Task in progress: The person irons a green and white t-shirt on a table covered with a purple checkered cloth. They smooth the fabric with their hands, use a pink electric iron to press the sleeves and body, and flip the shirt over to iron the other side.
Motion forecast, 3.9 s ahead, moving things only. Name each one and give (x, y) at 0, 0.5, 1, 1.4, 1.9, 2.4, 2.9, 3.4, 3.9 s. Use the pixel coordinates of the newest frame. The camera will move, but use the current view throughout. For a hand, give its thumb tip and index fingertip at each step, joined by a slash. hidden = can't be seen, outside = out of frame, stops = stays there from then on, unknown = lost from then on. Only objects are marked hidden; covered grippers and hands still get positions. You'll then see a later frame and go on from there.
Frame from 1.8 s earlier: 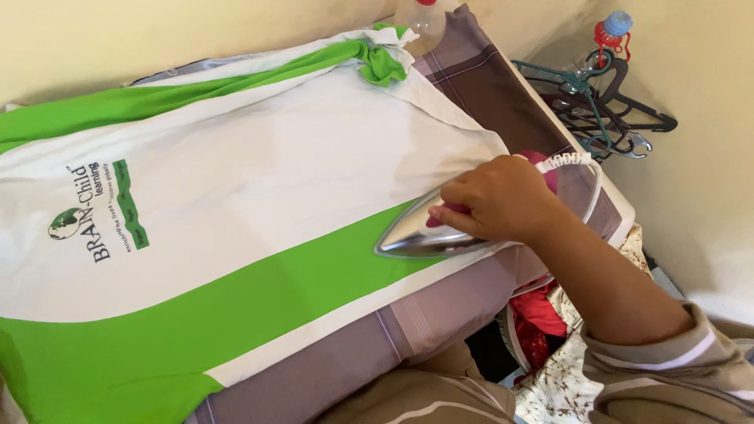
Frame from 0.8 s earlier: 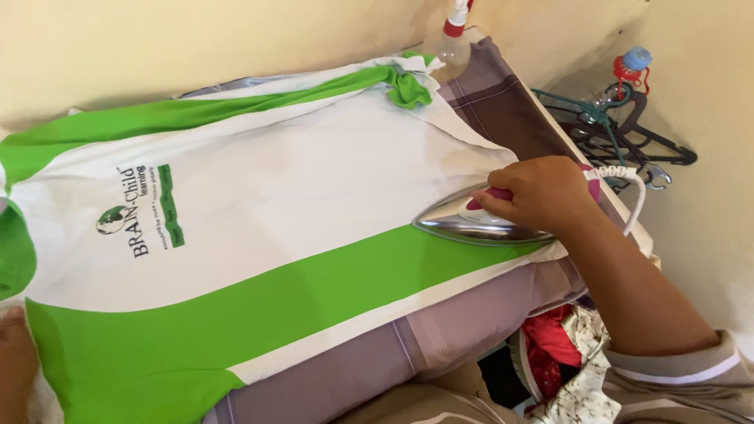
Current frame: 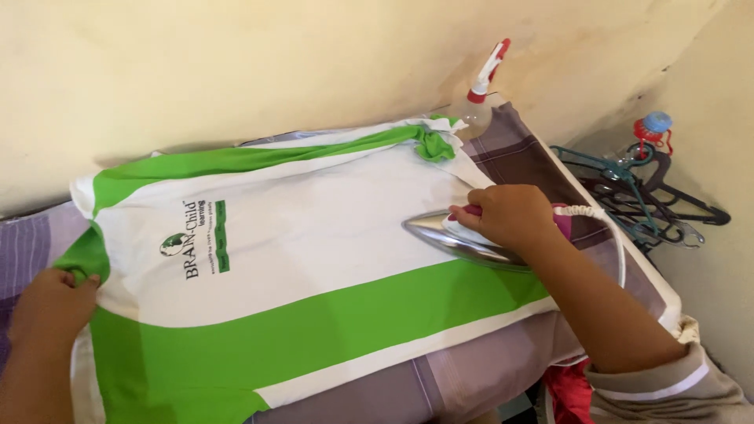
pink electric iron: (485, 232) (474, 241) (448, 249) (421, 237) (387, 242) (354, 255) (318, 248) (279, 252) (250, 270)
left hand: (95, 277)/(81, 294) (73, 286)/(54, 292) (109, 293)/(92, 269) (109, 296)/(84, 266) (112, 300)/(84, 267) (116, 299)/(87, 269) (114, 306)/(80, 271) stops
right hand: (453, 209)/(485, 220) (446, 245)/(477, 229) (427, 255)/(463, 242) (391, 235)/(431, 228) (353, 243)/(394, 231) (318, 267)/(352, 245) (286, 261)/(310, 233) (246, 261)/(272, 237) (211, 278)/(242, 251)

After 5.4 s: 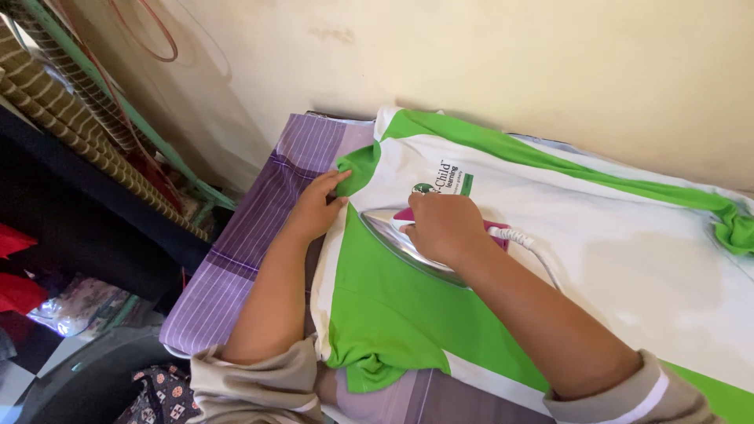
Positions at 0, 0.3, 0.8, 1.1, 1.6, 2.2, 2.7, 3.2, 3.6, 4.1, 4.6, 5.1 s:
pink electric iron: (426, 239) (414, 233) (411, 242) (397, 241) (419, 274) (398, 248) (388, 238) (376, 243) (391, 268) (374, 261) (380, 259) (401, 270)
left hand: (342, 201)/(349, 173) (336, 193)/(346, 169) (338, 186)/(345, 172) (335, 180)/(343, 170) (337, 195)/(330, 179) (333, 247)/(321, 253) (336, 261)/(322, 257) (324, 280)/(320, 284) (324, 282)/(321, 286) (322, 280)/(318, 285) (321, 284)/(316, 290) (317, 276)/(307, 263)
right hand: (407, 231)/(419, 214) (391, 214)/(401, 205) (390, 232)/(402, 219) (373, 229)/(382, 219) (403, 269)/(411, 254) (378, 238)/(386, 229) (367, 223)/(376, 216) (356, 233)/(364, 221) (373, 262)/(378, 246) (353, 255)/(358, 240) (358, 253)/(364, 241) (381, 256)/(388, 246)

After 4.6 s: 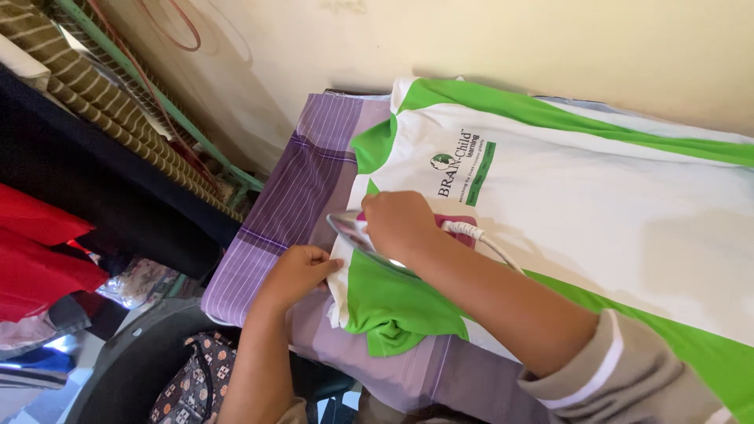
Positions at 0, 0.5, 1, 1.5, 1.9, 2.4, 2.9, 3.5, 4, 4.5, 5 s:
pink electric iron: (395, 237) (416, 247) (419, 229) (433, 225) (450, 257) (434, 255) (434, 265) (486, 282) (506, 296) (495, 300) (543, 325)
left hand: (339, 264)/(335, 270) (334, 257)/(325, 244) (359, 183)/(352, 170) (357, 178)/(354, 172) (363, 186)/(369, 183) (376, 201)/(377, 186) (377, 202)/(378, 186) (378, 203)/(381, 184) (392, 227)/(402, 200) (397, 233)/(398, 200) (427, 285)/(403, 228)
right hand: (372, 232)/(378, 220) (394, 234)/(401, 224) (399, 206)/(402, 210) (413, 203)/(417, 206) (428, 248)/(439, 236) (413, 250)/(421, 234) (412, 259)/(419, 244) (466, 277)/(477, 262) (484, 294)/(496, 276) (475, 299)/(484, 279) (518, 331)/(528, 309)

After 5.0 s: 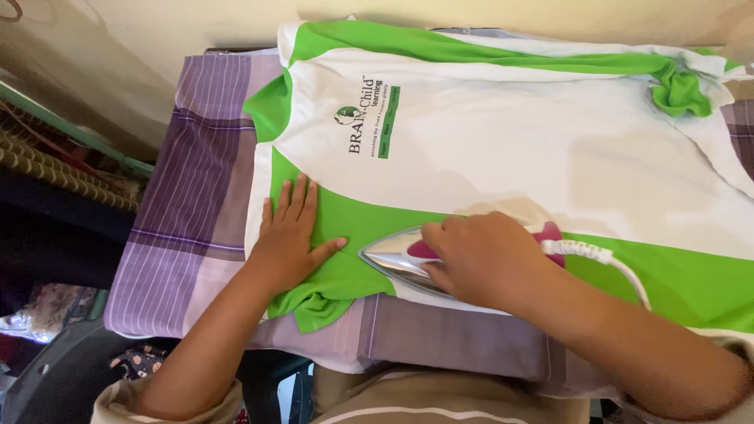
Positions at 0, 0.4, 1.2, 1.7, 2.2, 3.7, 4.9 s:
pink electric iron: (457, 257) (467, 258) (520, 248) (521, 264) (638, 278) (742, 258) outside
left hand: (346, 240)/(313, 185) (344, 243)/(312, 187) (398, 238)/(375, 189) (407, 238)/(389, 190) (434, 255)/(410, 197) (456, 264)/(455, 206) (484, 279)/(480, 211)
right hand: (433, 268)/(443, 244) (445, 270)/(454, 247) (493, 261)/(506, 235) (493, 279)/(500, 248) (600, 287)/(629, 269) (714, 226)/outside outside

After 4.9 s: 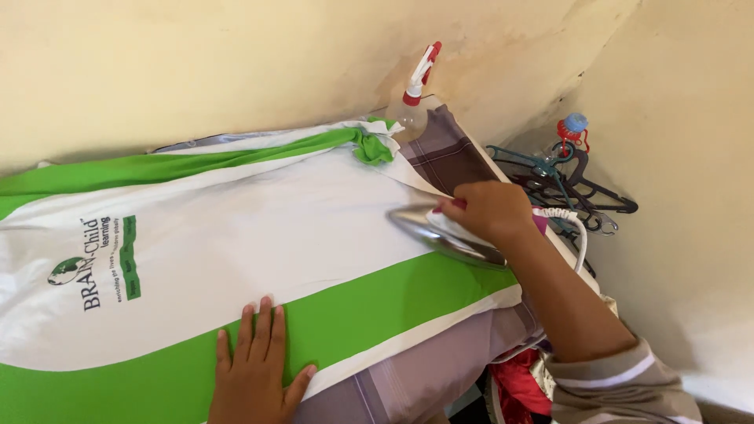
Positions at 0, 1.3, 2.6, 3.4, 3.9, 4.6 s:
pink electric iron: (464, 232) (463, 220) (410, 204) (384, 200) (367, 210) (348, 234)
left hand: (313, 366)/(279, 307) (315, 363)/(280, 306) (318, 362)/(282, 305) (319, 362)/(282, 306) (319, 361)/(282, 305) (84, 377)/(58, 337)
right hand: (439, 199)/(468, 216) (431, 200)/(466, 208) (381, 173)/(411, 185) (352, 175)/(383, 179) (338, 194)/(371, 199) (316, 224)/(351, 222)

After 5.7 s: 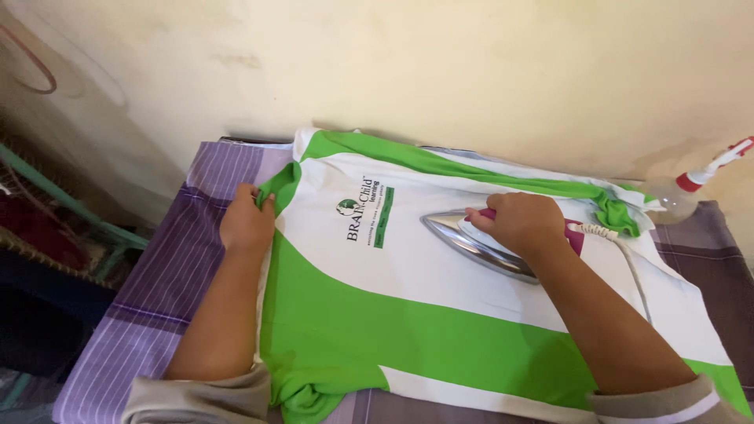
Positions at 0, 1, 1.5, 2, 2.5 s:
pink electric iron: (497, 241) (443, 253) (412, 252) (376, 258) (362, 256)
right hand: (471, 213)/(501, 229) (416, 239)/(443, 243) (379, 235)/(408, 240) (341, 237)/(373, 243) (327, 233)/(359, 234)

